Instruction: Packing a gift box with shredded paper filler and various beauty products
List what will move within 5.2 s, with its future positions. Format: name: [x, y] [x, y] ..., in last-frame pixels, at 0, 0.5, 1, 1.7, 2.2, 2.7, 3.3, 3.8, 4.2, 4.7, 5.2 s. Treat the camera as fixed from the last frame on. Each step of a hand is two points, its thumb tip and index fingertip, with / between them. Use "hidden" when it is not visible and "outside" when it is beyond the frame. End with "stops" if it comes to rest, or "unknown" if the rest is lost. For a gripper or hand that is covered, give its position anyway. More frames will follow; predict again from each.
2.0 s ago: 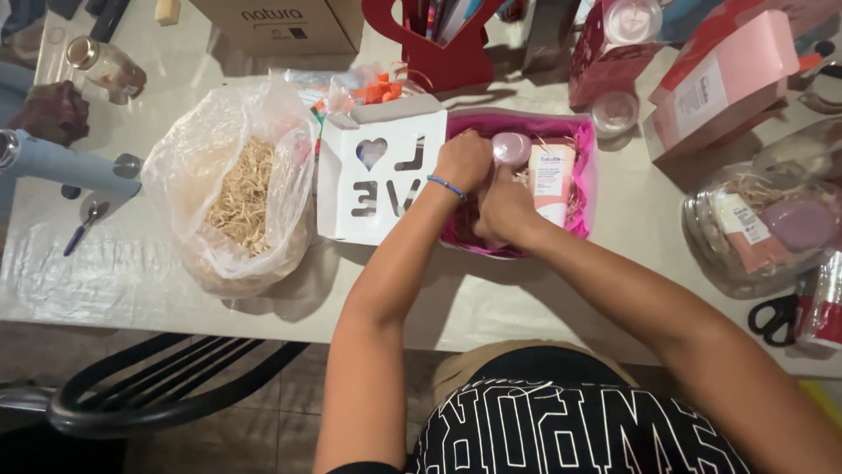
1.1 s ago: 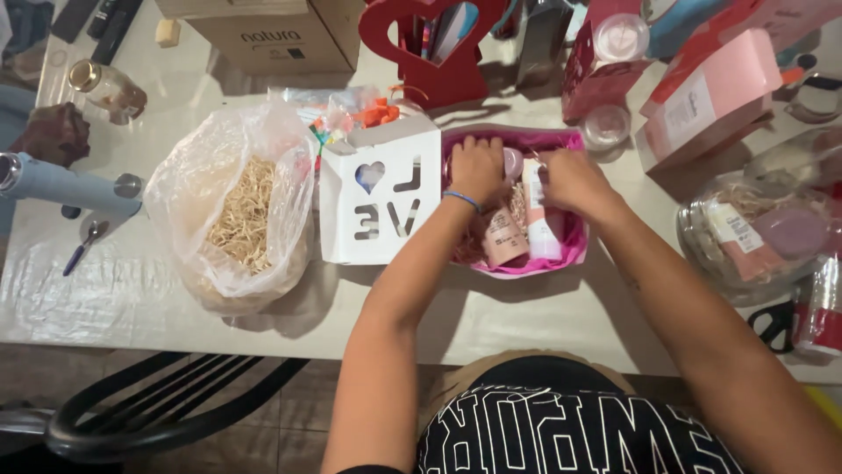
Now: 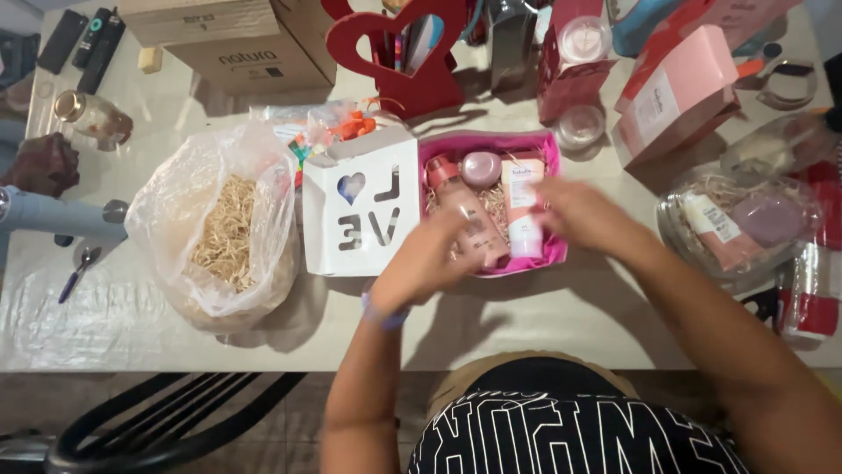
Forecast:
left hand: [488, 260]/[473, 233] [503, 298]/[508, 267] [518, 310]/[520, 290] [463, 311]/[457, 291] [427, 255]/[382, 237] [472, 292]/[484, 246] [495, 257]/[495, 236] [506, 296]/[494, 250] [478, 247]/[451, 205] [424, 213]/[424, 206] [436, 207]/[451, 214]
right hand: [538, 218]/[532, 198] [485, 150]/[493, 155] [414, 143]/[442, 158] [455, 152]/[457, 122] [520, 268]/[575, 209] [536, 284]/[562, 219] [568, 260]/[578, 218] [544, 251]/[568, 229] [521, 180]/[537, 140] [560, 187]/[557, 180] [559, 220]/[542, 212]

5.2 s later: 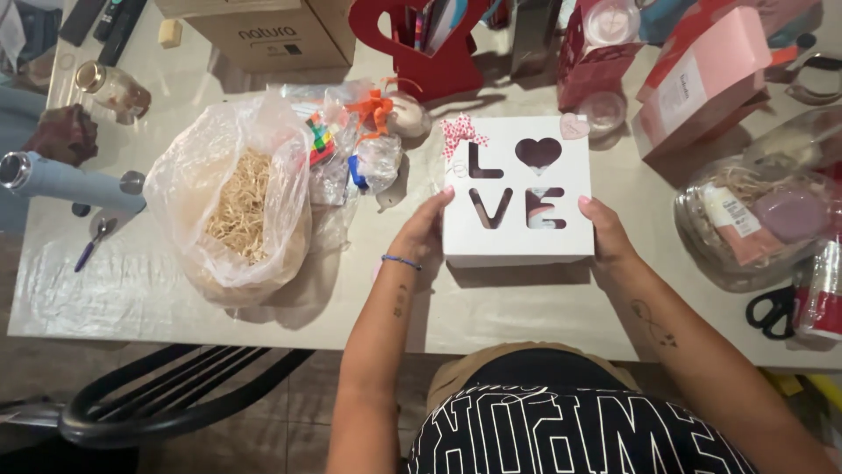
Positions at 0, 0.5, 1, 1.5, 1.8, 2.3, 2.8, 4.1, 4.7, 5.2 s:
white LOVE gift box: [517, 191] [519, 204] [518, 208] [520, 205] [517, 198] [506, 184] [512, 172] [507, 180] stops
left hand: [453, 183]/[467, 193] [467, 239]/[459, 198] [456, 251]/[447, 193] [459, 235]/[459, 187] [454, 205]/[454, 191] [455, 210]/[427, 185] [495, 247]/[467, 200] [464, 266]/[412, 251] [478, 248]/[444, 240] [472, 261]/[438, 237]
right hand: [579, 199]/[561, 192] [577, 202]/[545, 187] [587, 219]/[580, 172] [577, 213]/[562, 178] [576, 188]/[549, 193] [559, 184]/[563, 178] [627, 180]/[618, 142] [560, 182]/[584, 144] [450, 116]/[454, 118] [458, 132]/[454, 117]

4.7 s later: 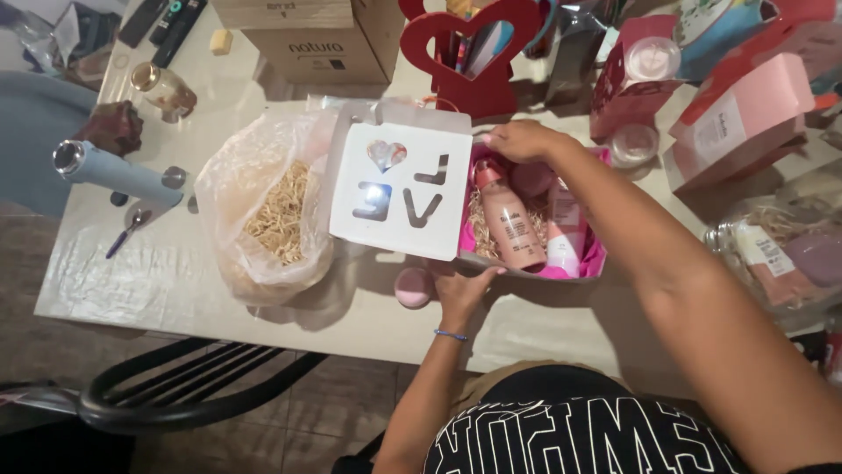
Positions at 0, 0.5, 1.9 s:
left hand: [503, 271]/[469, 261] [494, 284]/[461, 258] [445, 259]/[423, 271]
right hand: [483, 141]/[485, 144] [489, 158]/[485, 143] [520, 317]/[513, 280]

